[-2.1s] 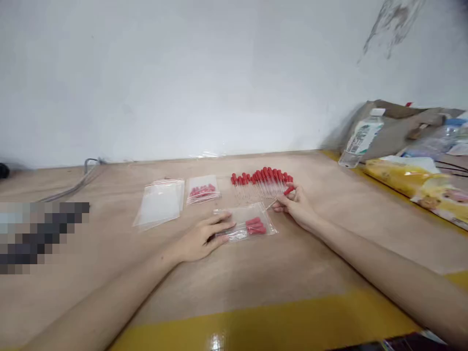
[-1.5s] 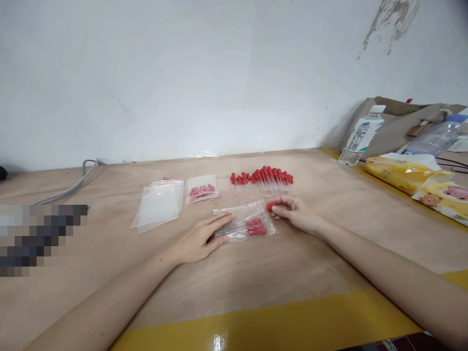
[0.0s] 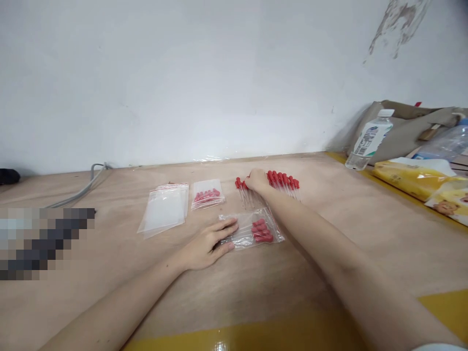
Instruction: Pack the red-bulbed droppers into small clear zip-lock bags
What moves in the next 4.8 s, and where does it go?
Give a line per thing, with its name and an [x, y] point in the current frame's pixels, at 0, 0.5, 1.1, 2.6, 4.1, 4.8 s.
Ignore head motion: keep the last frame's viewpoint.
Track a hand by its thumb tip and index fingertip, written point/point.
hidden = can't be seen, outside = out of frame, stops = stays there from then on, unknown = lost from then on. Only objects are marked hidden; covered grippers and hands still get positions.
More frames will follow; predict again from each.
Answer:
clear zip-lock bag: [251, 228] [251, 228] [251, 229] [252, 228] [212, 193] [212, 193]
clear zip-lock bag: [165, 210] [165, 210] [165, 210] [165, 210] [170, 204] [245, 236]
red-bulbed dropper: [250, 189] [291, 197] [278, 207] [246, 223] hidden hidden
red-bulbed dropper: hidden hidden hidden hidden [250, 192] [263, 182]
left hand: [233, 245]/[242, 226] [232, 245]/[242, 226] [232, 244]/[241, 222] [233, 243]/[242, 221] [168, 202]/[164, 206] [230, 253]/[241, 235]
right hand: [246, 179]/[248, 179] [300, 177]/[307, 177] [284, 197]/[290, 197] [263, 212]/[265, 217] [242, 188]/[246, 189] [264, 181]/[263, 179]

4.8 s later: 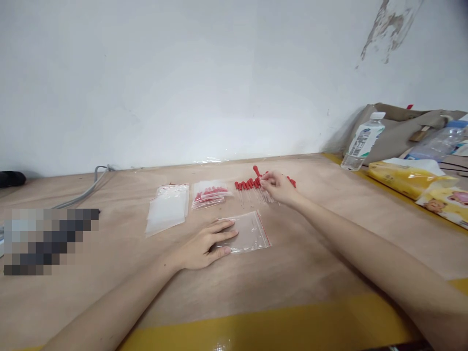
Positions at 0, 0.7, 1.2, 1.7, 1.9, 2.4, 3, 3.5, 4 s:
clear zip-lock bag: [243, 233] [250, 231] [247, 228] [248, 230] [248, 230] [249, 227] [254, 225] stops
red-bulbed dropper: [261, 182] [276, 207] [261, 226] [255, 232] [254, 236] [249, 234] [253, 234] stops
red-bulbed dropper: hidden hidden hidden hidden hidden hidden hidden [249, 194] [260, 190]
left hand: [230, 250]/[239, 233] [236, 247]/[245, 226] [236, 247]/[245, 224] [234, 245]/[240, 228] [234, 245]/[241, 229] [236, 242]/[241, 224] [233, 239]/[240, 231] stops
right hand: [262, 181]/[262, 179] [278, 202]/[283, 198] [277, 234]/[275, 225] [271, 233]/[268, 233] [271, 241]/[267, 240] [261, 229]/[267, 228] [270, 211]/[272, 206] [246, 192]/[246, 189] [257, 187]/[254, 185]

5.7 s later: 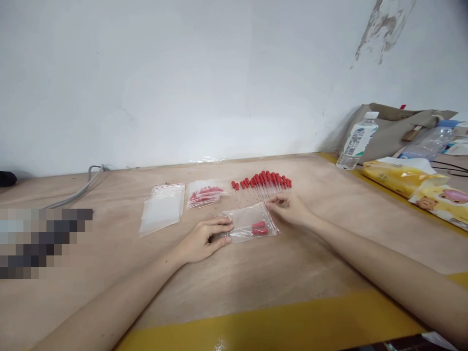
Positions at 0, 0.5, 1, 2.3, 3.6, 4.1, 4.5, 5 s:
red-bulbed dropper: hidden [243, 193] [275, 186] [255, 223] [245, 226] stops
red-bulbed dropper: hidden [240, 194] [240, 194] [240, 194] [240, 193] [270, 189] [277, 203] [266, 212]
right hand: [267, 204]/[266, 207] [244, 193]/[244, 184] [274, 186]/[276, 170] [267, 221]/[264, 219] [237, 191]/[240, 187] [267, 187]/[273, 171] [277, 201]/[286, 193] [276, 207]/[273, 204]

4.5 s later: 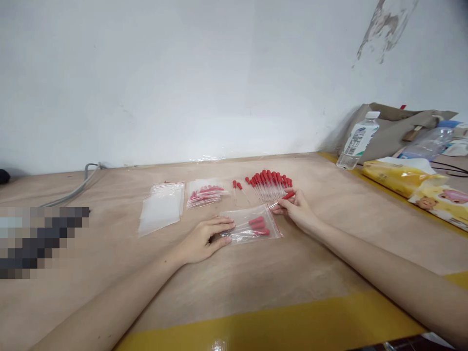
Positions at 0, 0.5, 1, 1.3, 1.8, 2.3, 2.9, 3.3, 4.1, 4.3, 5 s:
red-bulbed dropper: [279, 202] [267, 211] [259, 217] [254, 218] [245, 223] [245, 223] [245, 223] [245, 223] hidden hidden hidden
red-bulbed dropper: [241, 193] [241, 193] [241, 193] [241, 193] [241, 193] [243, 188] [274, 205] [262, 215] [246, 222] stops
right hand: [278, 200]/[286, 192] [277, 206]/[274, 203] [268, 216]/[271, 210] [265, 217]/[265, 214] [263, 199]/[264, 199] [244, 187]/[243, 181] [279, 199]/[281, 194] [276, 210]/[272, 209] [262, 209]/[263, 213] [263, 213]/[256, 213] [265, 212]/[266, 217]

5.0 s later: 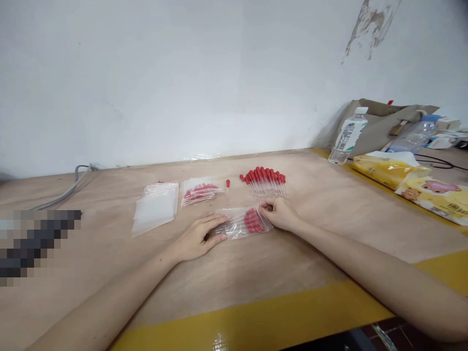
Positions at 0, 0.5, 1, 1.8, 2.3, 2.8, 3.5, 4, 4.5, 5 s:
clear zip-lock bag: [243, 222] [243, 221] [247, 203] [202, 191] stops
clear zip-lock bag: [154, 210] [154, 210] [154, 210] [156, 202] [206, 201] [235, 226] [242, 218] [240, 220] [240, 218] [244, 219]
red-bulbed dropper: [228, 191] [228, 191] [228, 191] [233, 189] [234, 188] [271, 191] [258, 214] [254, 218] [251, 215] [244, 226]
left hand: [226, 236]/[233, 219] [225, 236]/[234, 220] [190, 207]/[191, 200] [164, 209]/[161, 212] [199, 220]/[211, 203] [221, 243]/[236, 231] [228, 236]/[244, 217] [233, 237]/[238, 215] [230, 235]/[239, 218] [231, 238]/[240, 223]
right hand: [259, 209]/[260, 214] [257, 208]/[259, 209] [262, 188]/[259, 192] [215, 186]/[220, 191] [233, 189]/[235, 182] [276, 181]/[278, 177] [267, 217]/[268, 210] [264, 220]/[262, 216] [266, 214]/[263, 210] [260, 222]/[264, 224]

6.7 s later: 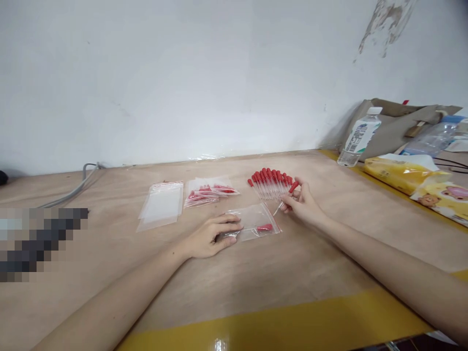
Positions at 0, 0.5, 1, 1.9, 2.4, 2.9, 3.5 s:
red-bulbed dropper: [285, 199] [266, 220] [255, 224] [251, 225] stops
red-bulbed dropper: [254, 190] [254, 190] [254, 190] [255, 189] [257, 185] [285, 199] [262, 219]
left hand: [236, 239]/[246, 227] [236, 240]/[244, 217] [237, 241]/[245, 218] [233, 232]/[245, 223] [235, 238]/[245, 223] [234, 236]/[246, 222] [235, 238]/[244, 218]
right hand: [280, 195]/[290, 180] [278, 221]/[275, 218] [270, 219]/[269, 221] [255, 186]/[252, 187] [255, 179]/[252, 179] [287, 192]/[294, 185] [274, 222]/[270, 215]

